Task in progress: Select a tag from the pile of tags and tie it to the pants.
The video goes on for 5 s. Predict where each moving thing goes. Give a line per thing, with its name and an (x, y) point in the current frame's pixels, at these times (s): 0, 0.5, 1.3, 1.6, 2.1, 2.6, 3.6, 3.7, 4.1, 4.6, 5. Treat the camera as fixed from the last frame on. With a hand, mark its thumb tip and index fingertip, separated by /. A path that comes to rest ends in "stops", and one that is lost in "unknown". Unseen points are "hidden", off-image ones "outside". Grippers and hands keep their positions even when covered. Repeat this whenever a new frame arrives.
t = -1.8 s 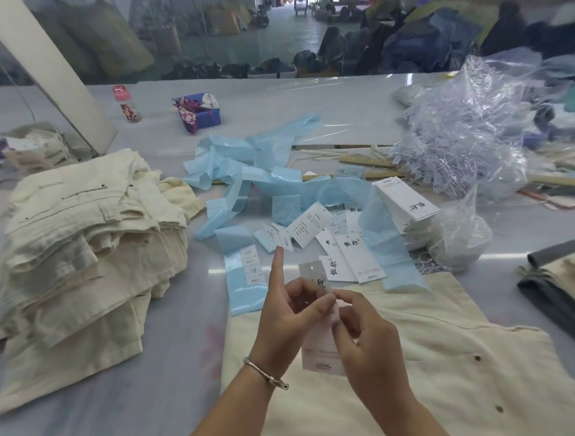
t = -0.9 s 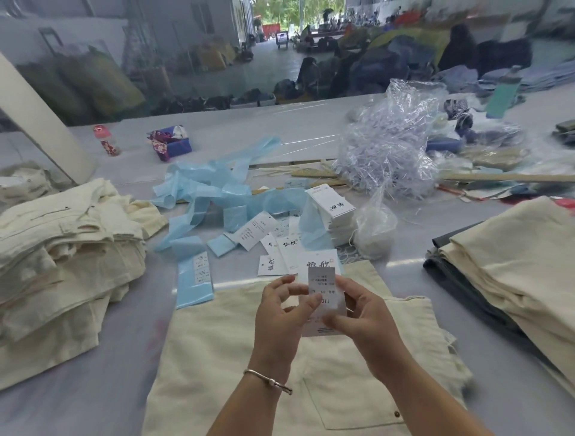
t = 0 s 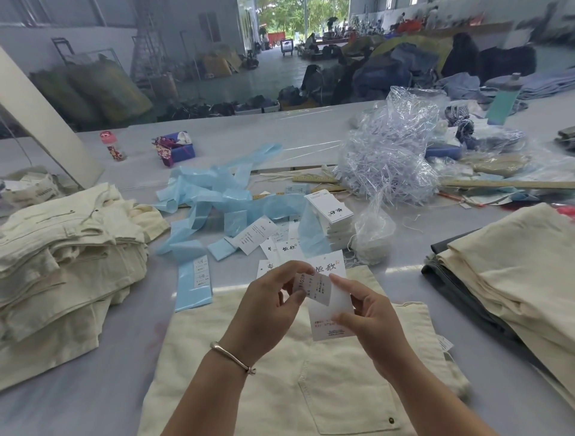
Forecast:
white printed hang tag: (329, 298) (325, 314) (318, 293) (319, 294) (316, 288) (313, 289) (328, 297) (331, 300) (331, 306) (311, 302) (302, 295)
small white sticker label: (313, 287) (313, 289) (317, 270) (319, 270) (304, 282) (312, 291) (332, 301) (333, 303) (332, 313) (311, 306) (303, 296)
left hand: (302, 290)/(315, 276) (304, 281)/(324, 236) (309, 276)/(304, 274) (312, 281)/(308, 276) (296, 283)/(294, 289) (311, 298)/(301, 298) (323, 314)/(288, 259) (327, 320)/(295, 265) (337, 314)/(332, 299) (310, 304)/(308, 294) (297, 290)/(296, 283)
right hand: (336, 317)/(327, 277) (319, 288)/(318, 298) (321, 285)/(314, 281) (321, 285)/(315, 281) (316, 313)/(313, 276) (314, 322)/(306, 283) (331, 297)/(332, 275) (334, 286)/(338, 270) (333, 280)/(333, 277) (355, 277)/(349, 269) (357, 263)/(347, 259)

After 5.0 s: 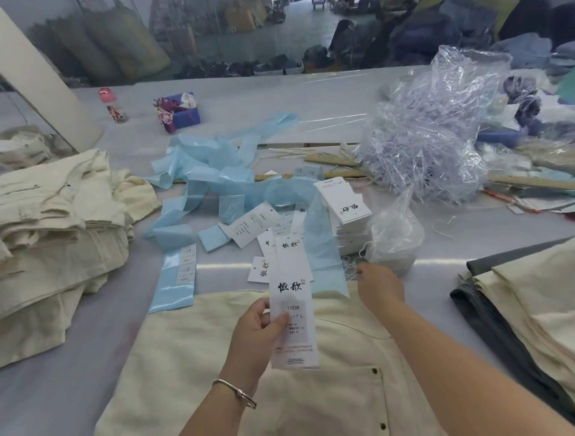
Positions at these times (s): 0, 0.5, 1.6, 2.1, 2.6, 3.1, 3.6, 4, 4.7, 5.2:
white printed hang tag: (293, 320) (313, 327) (305, 388) (280, 403) (322, 422) (330, 418) outside (354, 434) outside (311, 430)
small white sticker label: (294, 322) (313, 329) (303, 393) (278, 406) (321, 426) (330, 424) outside outside outside hidden
thin white tag string: (357, 264) (352, 285) (330, 416) (365, 349) (370, 370) (375, 391) (383, 372) (389, 368) (357, 367) (330, 381)
left hand: (287, 313)/(287, 303) (309, 319)/(326, 313) (304, 371)/(328, 380) (279, 391)/(302, 385) (328, 415)/(327, 403) (334, 413)/(333, 397) (363, 427)/(358, 353) (359, 419)/(365, 357) (337, 426)/(350, 372) (325, 383)/(319, 364)
right hand: (369, 276)/(357, 268) (354, 286)/(357, 288) (307, 373)/(306, 364) (367, 361)/(372, 357) (330, 428)/(317, 435) (361, 395)/(359, 395) (375, 367)/(377, 380) (385, 366)/(394, 383) (357, 363)/(362, 381) (324, 378)/(328, 398)

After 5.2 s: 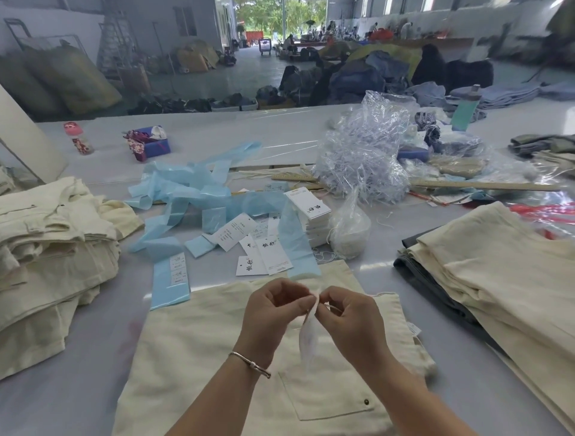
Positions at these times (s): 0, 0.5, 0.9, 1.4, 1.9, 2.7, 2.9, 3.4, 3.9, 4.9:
white printed hang tag: (309, 334) (372, 320) (411, 348) (438, 357) (486, 363) (464, 387) (464, 391) (461, 381) (458, 342) (460, 360)
thin white tag string: (318, 301) (379, 311) (438, 312) (452, 310) (467, 305) (438, 373) (435, 369) (434, 373) (441, 356) (434, 373)
left hand: (315, 302)/(309, 292) (373, 304)/(373, 307) (438, 300)/(431, 300) (451, 304)/(444, 307) (469, 299)/(466, 298) (409, 382)/(409, 391) (404, 383)/(410, 385) (401, 375)/(407, 381) (416, 349)/(417, 349) (429, 367)/(434, 368)
right hand: (313, 303)/(318, 311) (374, 314)/(385, 330) (431, 313)/(438, 325) (453, 317)/(448, 322) (469, 311)/(465, 288) (414, 410)/(418, 409) (409, 397)/(417, 399) (438, 383)/(435, 383) (480, 345)/(476, 354) (437, 376)/(444, 372)

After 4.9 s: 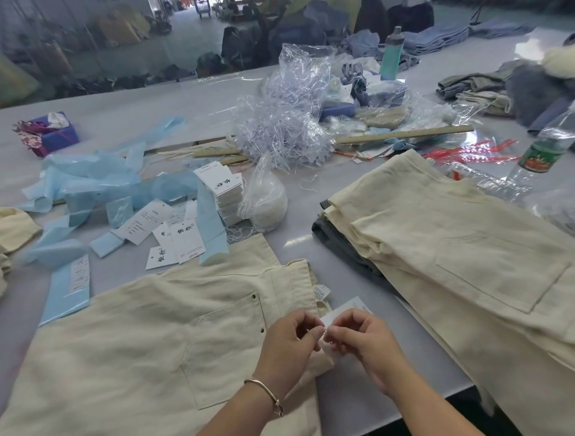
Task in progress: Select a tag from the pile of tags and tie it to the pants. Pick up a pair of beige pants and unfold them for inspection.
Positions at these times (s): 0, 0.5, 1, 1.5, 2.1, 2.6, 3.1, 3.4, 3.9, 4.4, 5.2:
white printed hang tag: (348, 317) (350, 337) (356, 345) (354, 351) hidden hidden hidden hidden hidden hidden hidden
thin white tag string: (324, 334) (325, 330) (320, 333) (316, 354) hidden hidden hidden hidden hidden hidden hidden
beige pants with riveted pocket: (166, 351) (166, 351) (166, 351) (166, 351) (145, 390) outside (550, 274) (534, 240) (518, 252) (386, 236) (386, 236)
left hand: (320, 329)/(322, 331) (321, 327)/(324, 329) (318, 333)/(313, 335) (289, 333)/(282, 333) (67, 395)/outside (61, 410)/(66, 389) (344, 162)/(347, 148) (418, 184)/(403, 155) (441, 245)/(438, 242) (131, 263)/(136, 254) outside
right hand: (326, 337)/(332, 332) (325, 331)/(322, 330) (319, 331)/(318, 332) (308, 314)/(310, 307) (249, 322)/(297, 283) (262, 367)/(285, 337) outside outside (523, 262)/(513, 259) (196, 250)/(210, 255) outside

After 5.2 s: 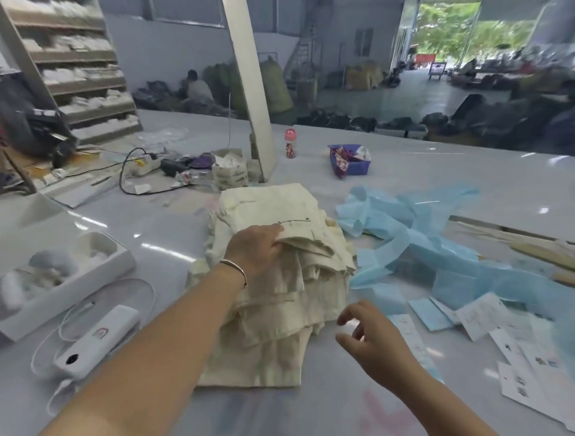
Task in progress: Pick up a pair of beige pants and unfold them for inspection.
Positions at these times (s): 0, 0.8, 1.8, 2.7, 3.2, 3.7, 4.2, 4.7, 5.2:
beige pants with riveted pocket: (270, 220) (288, 283) (288, 328) outside outside outside outside outside outside
left hand: (280, 239)/(277, 227) (184, 265)/(213, 272) (214, 276)/(214, 261) unknown
right hand: (336, 332)/(337, 325) (341, 301)/(315, 292) (369, 279)/(345, 272) unknown

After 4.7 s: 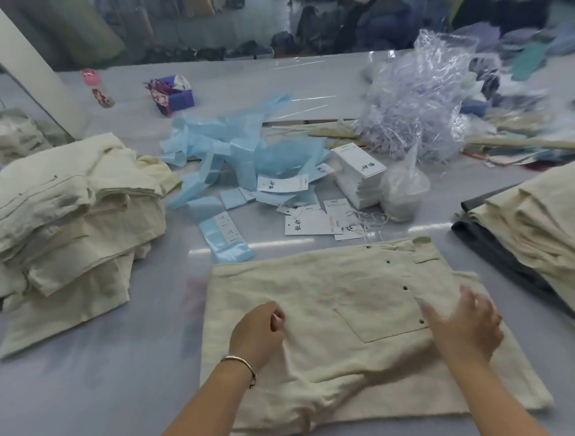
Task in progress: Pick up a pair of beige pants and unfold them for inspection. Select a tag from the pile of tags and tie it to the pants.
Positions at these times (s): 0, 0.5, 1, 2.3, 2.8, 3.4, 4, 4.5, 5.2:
beige pants with riveted pocket: (346, 328) (318, 332) (305, 337) (340, 324) stops
light blue sticker backing strip: (224, 236) (224, 236) (224, 236) (224, 236) (220, 233) (226, 224) (217, 219) (218, 217) (223, 223)
small white sticker label: (228, 228) (228, 228) (228, 228) (228, 228) (228, 228) (237, 225) (226, 212) (236, 222) (244, 219)
left hand: (273, 328)/(283, 321) (390, 311)/(389, 312) (416, 300)/(417, 294) (236, 266)/(236, 260) (223, 234)/(203, 227) (222, 232)/(221, 230) (219, 212)/(226, 213) (221, 211)/(228, 213) (220, 219)/(221, 228)
right hand: (421, 306)/(459, 298) (442, 307)/(433, 291) (453, 298)/(452, 308) (277, 260)/(271, 251) (232, 238)/(238, 224) (234, 236)/(236, 223) (231, 220)/(223, 205) (229, 214)/(227, 210) (247, 218)/(244, 211)

